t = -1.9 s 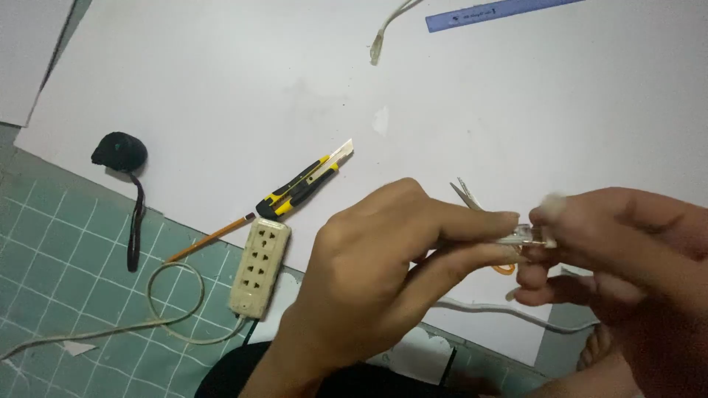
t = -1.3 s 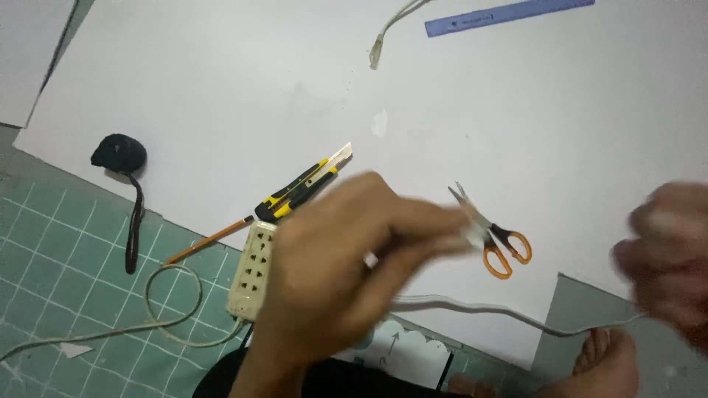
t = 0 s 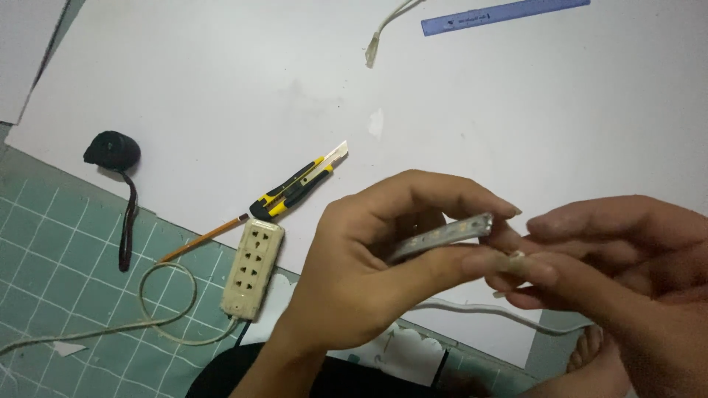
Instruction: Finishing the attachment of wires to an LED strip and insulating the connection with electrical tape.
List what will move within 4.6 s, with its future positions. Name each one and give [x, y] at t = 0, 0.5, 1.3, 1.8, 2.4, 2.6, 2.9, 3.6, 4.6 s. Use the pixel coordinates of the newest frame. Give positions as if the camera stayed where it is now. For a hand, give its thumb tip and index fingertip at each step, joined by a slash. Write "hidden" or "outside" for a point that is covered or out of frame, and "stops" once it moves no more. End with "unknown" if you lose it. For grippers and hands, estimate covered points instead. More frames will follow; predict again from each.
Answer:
short clear LED strip: [440, 237] [432, 232] [465, 249] [442, 262] [433, 224] [440, 250] [449, 250] [424, 259] [415, 224]
small white two-pin connector: [514, 262] [501, 247] [506, 234] [497, 225] [505, 232] [503, 228] [502, 236] [490, 241] [477, 228]
left hand: [488, 267]/[492, 209] [477, 250]/[482, 198] [470, 237]/[487, 218] [453, 245]/[479, 218] [496, 258]/[467, 191] [474, 242]/[472, 216] [470, 244]/[479, 224] [461, 256]/[461, 241] [459, 236]/[429, 195]
right hand: [542, 265]/[549, 225] [533, 264]/[530, 229] [528, 221]/[489, 247] [515, 227]/[480, 250] [533, 224]/[485, 254] [534, 223]/[478, 249] [525, 224]/[484, 239] [516, 231]/[484, 234] [481, 247]/[456, 239]

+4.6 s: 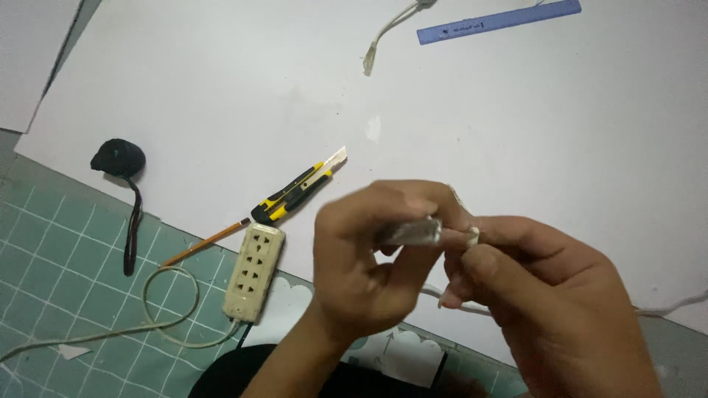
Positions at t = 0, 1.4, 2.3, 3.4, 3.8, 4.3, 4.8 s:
short clear LED strip: [412, 232] [430, 243] [460, 265] [439, 230] [446, 243] [454, 245] [450, 247]
small white two-pin connector: [472, 235] [483, 261] [487, 239] [490, 249] [538, 254] [518, 255] [502, 253]
left hand: [455, 243]/[425, 204] [466, 261]/[448, 231] [471, 250]/[473, 260] [470, 244]/[457, 199] [461, 256]/[454, 198] [469, 265]/[451, 196] [469, 273]/[465, 204]
right hand: [478, 254]/[453, 246] [505, 268]/[472, 297] [508, 232]/[474, 268] [510, 237]/[467, 246] [556, 244]/[533, 261] [557, 256]/[536, 239] [541, 275]/[521, 238]

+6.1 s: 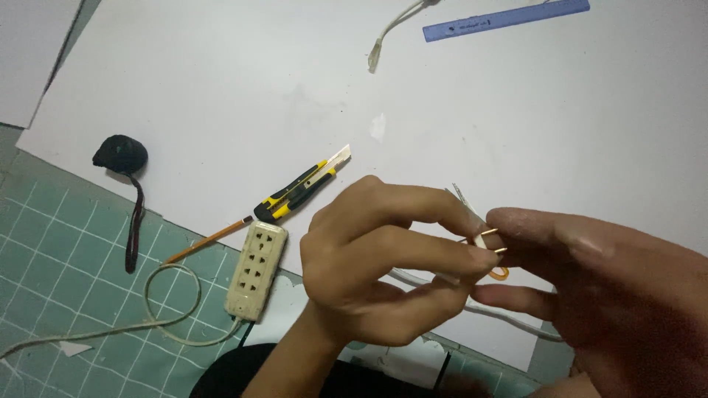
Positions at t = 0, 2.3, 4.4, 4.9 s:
short clear LED strip: [451, 276] [455, 257] [457, 260] [405, 256]
small white two-pin connector: [485, 243] hidden hidden [507, 259]
left hand: [474, 274]/[482, 260] [480, 281]/[473, 232] [485, 287]/[469, 228] [482, 289]/[456, 226]

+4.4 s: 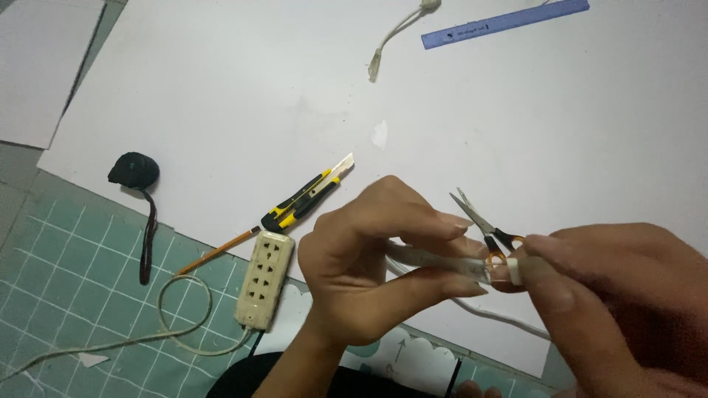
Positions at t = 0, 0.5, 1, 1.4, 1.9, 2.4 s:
short clear LED strip: [440, 261] [387, 257] [403, 262] [420, 263] [417, 273] [433, 306]
left hand: [470, 287]/[449, 230] [461, 289]/[433, 227] [470, 290]/[450, 245] [476, 285]/[463, 248] [472, 290]/[458, 261] [456, 329]/[474, 280]

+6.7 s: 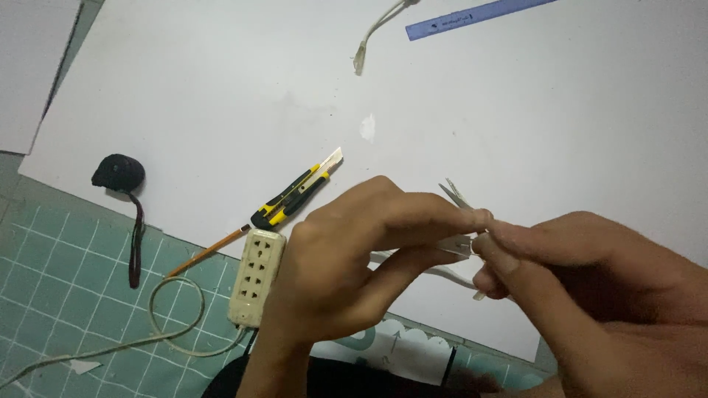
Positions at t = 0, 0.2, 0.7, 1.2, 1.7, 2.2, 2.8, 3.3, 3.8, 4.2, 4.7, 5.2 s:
short clear LED strip: [451, 244] [456, 243] [466, 250] [480, 237] [491, 255] [497, 262] [495, 269] [428, 253] [420, 259] [417, 263] [414, 240] [420, 243]
small white two-pin connector: [482, 235] [480, 237] [495, 235] [508, 233] [524, 249] [530, 258] [530, 265] [530, 263] [502, 267] [498, 271] [503, 252] [490, 245]
left hand: [450, 253]/[463, 213] [454, 258]/[467, 219] [469, 257]/[490, 239] [471, 249]/[475, 231] [485, 264]/[490, 249] [488, 266]/[481, 262] [495, 281]/[484, 269] [482, 295]/[467, 234] [482, 287]/[460, 242] [480, 292]/[451, 242] [472, 283]/[445, 198] [462, 266]/[437, 194]
right hand: [616, 258]/[611, 248] [495, 259]/[495, 247] [523, 248]/[511, 237] [537, 239]/[530, 231] [546, 259]/[543, 236] [544, 280]/[547, 243] [567, 279]/[553, 259] [563, 284]/[543, 250] [534, 269]/[498, 277] [530, 282]/[495, 283] [535, 266]/[504, 264] [530, 252]/[498, 251]

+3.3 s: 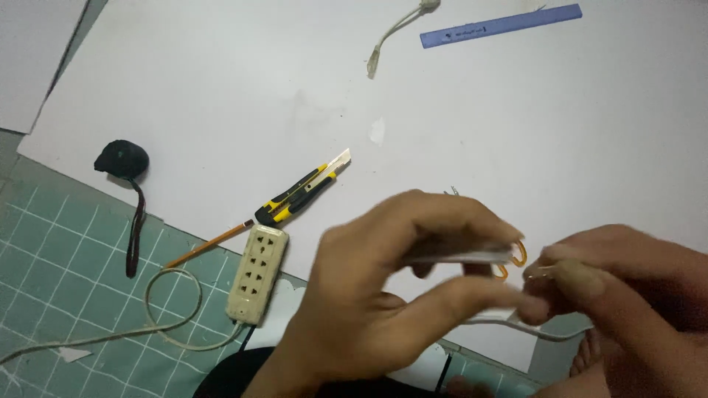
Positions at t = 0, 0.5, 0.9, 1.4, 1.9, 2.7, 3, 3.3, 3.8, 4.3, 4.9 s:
short clear LED strip: [456, 255] [444, 261] [442, 265] [438, 242] [444, 245] [446, 277] [434, 253] [460, 239] [447, 261] [449, 239] [458, 254]
small white two-pin connector: [542, 272] [517, 274] [513, 278] [515, 259] [507, 252] [513, 271] [513, 265] [547, 233] [531, 251] [510, 257] [517, 254]
left hand: [510, 299]/[496, 238] [505, 292]/[489, 246] [503, 297]/[480, 246] [494, 288]/[474, 202] [483, 271]/[466, 198] [485, 282]/[445, 246] [490, 277]/[445, 222] [462, 257]/[479, 208] [478, 280]/[476, 252] [500, 290]/[488, 210] [513, 274]/[481, 217]
right hand: [575, 293]/[555, 259] [544, 278]/[507, 285] [540, 291]/[504, 291] [547, 275]/[515, 271] [543, 261]/[511, 258] [542, 266]/[517, 273] [543, 256]/[524, 280] [572, 233]/[552, 233] [569, 253]/[536, 234] [549, 277]/[524, 259] [539, 267]/[477, 244]

